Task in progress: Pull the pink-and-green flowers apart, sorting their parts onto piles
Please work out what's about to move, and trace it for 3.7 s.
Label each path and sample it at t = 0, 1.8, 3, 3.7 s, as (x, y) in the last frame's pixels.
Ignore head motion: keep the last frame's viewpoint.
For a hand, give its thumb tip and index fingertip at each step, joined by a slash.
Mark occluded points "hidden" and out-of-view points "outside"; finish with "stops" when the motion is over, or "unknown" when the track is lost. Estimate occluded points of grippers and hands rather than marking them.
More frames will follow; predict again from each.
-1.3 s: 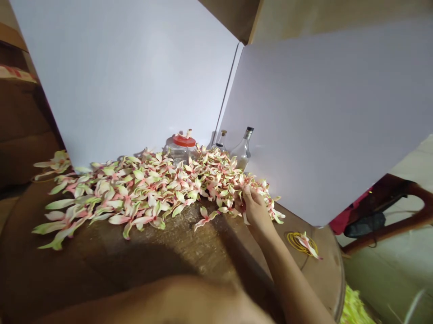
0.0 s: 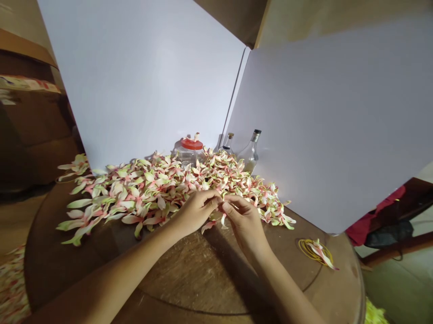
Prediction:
left hand: (224, 198)/(220, 210) outside outside/(267, 305) (221, 203)/(223, 208)
right hand: (223, 204)/(222, 200) (261, 191)/(261, 194) (281, 188)/(283, 187) unknown

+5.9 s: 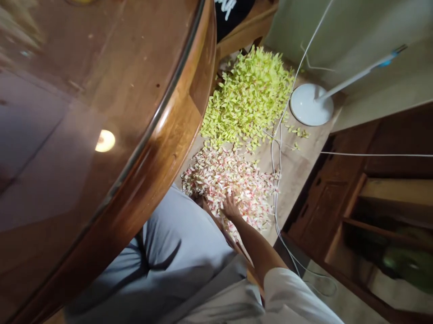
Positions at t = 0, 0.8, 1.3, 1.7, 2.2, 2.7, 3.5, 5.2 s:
right hand: (221, 207)/(222, 200) (243, 222)/(253, 207) (203, 230)/(219, 216) unknown

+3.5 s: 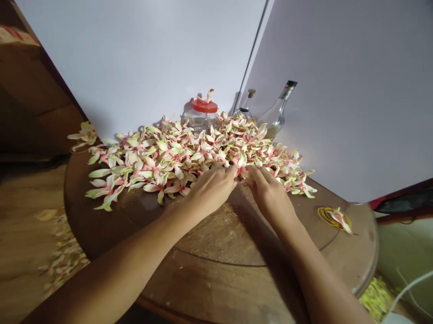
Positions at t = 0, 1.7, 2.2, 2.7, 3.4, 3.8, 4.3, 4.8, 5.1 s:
pink-and-green flower: (241, 171) (254, 189) (253, 200) (255, 200) (262, 200) (261, 198) (257, 200) (241, 168) (242, 170)
left hand: (232, 180)/(234, 176) (240, 192)/(246, 202) (242, 194)/(233, 205) (239, 191)/(239, 203) (248, 192)/(241, 206) (248, 191)/(245, 201) (237, 186)/(241, 200) (236, 173)/(232, 178) (237, 176)/(231, 178)
right hand: (246, 179)/(244, 168) (280, 177)/(247, 172) (262, 187)/(253, 185) (266, 183)/(260, 187) (269, 179)/(262, 193) (272, 177)/(265, 191) (273, 183)/(267, 195) (278, 174)/(264, 160) (249, 183)/(251, 169)

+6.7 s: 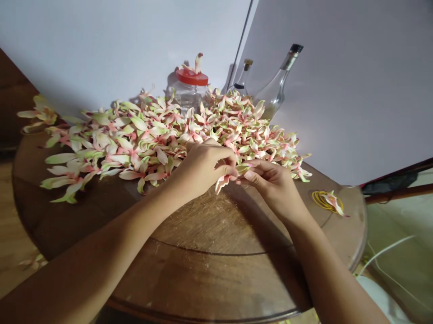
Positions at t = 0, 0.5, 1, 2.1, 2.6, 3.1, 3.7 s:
pink-and-green flower: (230, 176) (230, 189) (227, 183) (228, 181) (228, 191) (230, 154) (229, 198)
left hand: (235, 168)/(232, 171) (230, 174)/(232, 181) (235, 177)/(231, 179) (237, 171)/(236, 179) (234, 175)/(234, 180) (214, 148)/(216, 159) (231, 152)/(233, 162)
right hand: (242, 174)/(238, 170) (234, 177)/(235, 168) (237, 177)/(238, 168) (242, 177)/(241, 167) (238, 180)/(238, 168) (254, 163)/(258, 156) (241, 174)/(237, 164)

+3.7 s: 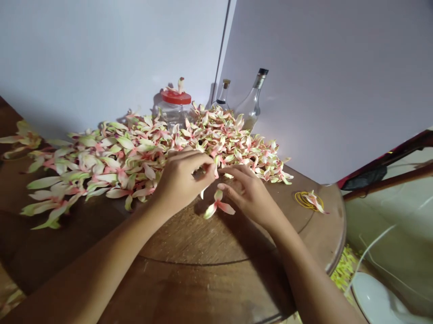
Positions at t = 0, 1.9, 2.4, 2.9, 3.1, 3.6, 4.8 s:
pink-and-green flower: (218, 204) (218, 204) (218, 204) (218, 204) (218, 204) (217, 208) (226, 189)
left hand: (211, 164)/(213, 174) outside unknown

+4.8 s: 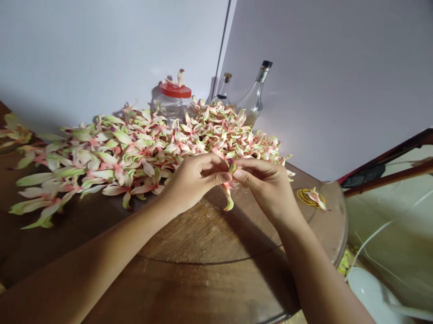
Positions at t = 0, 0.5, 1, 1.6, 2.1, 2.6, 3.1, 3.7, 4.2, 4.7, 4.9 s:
pink-and-green flower: (229, 186) (227, 186) (227, 187) (298, 178) hidden hidden hidden hidden hidden hidden hidden
pink-and-green flower: hidden hidden hidden hidden (227, 218) hidden (219, 299) outside outside hidden hidden
pink-and-green flower: hidden hidden hidden hidden hidden hidden hidden (134, 247) (171, 261) (192, 314) outside
left hand: (239, 178)/(231, 173) (240, 176)/(228, 174) (236, 176)/(226, 173) (182, 135)/(177, 137) (217, 204)/(224, 202) unknown
right hand: (232, 173)/(231, 165) (232, 172)/(237, 170) (229, 173)/(227, 177) (325, 185)/(325, 196) outside unknown

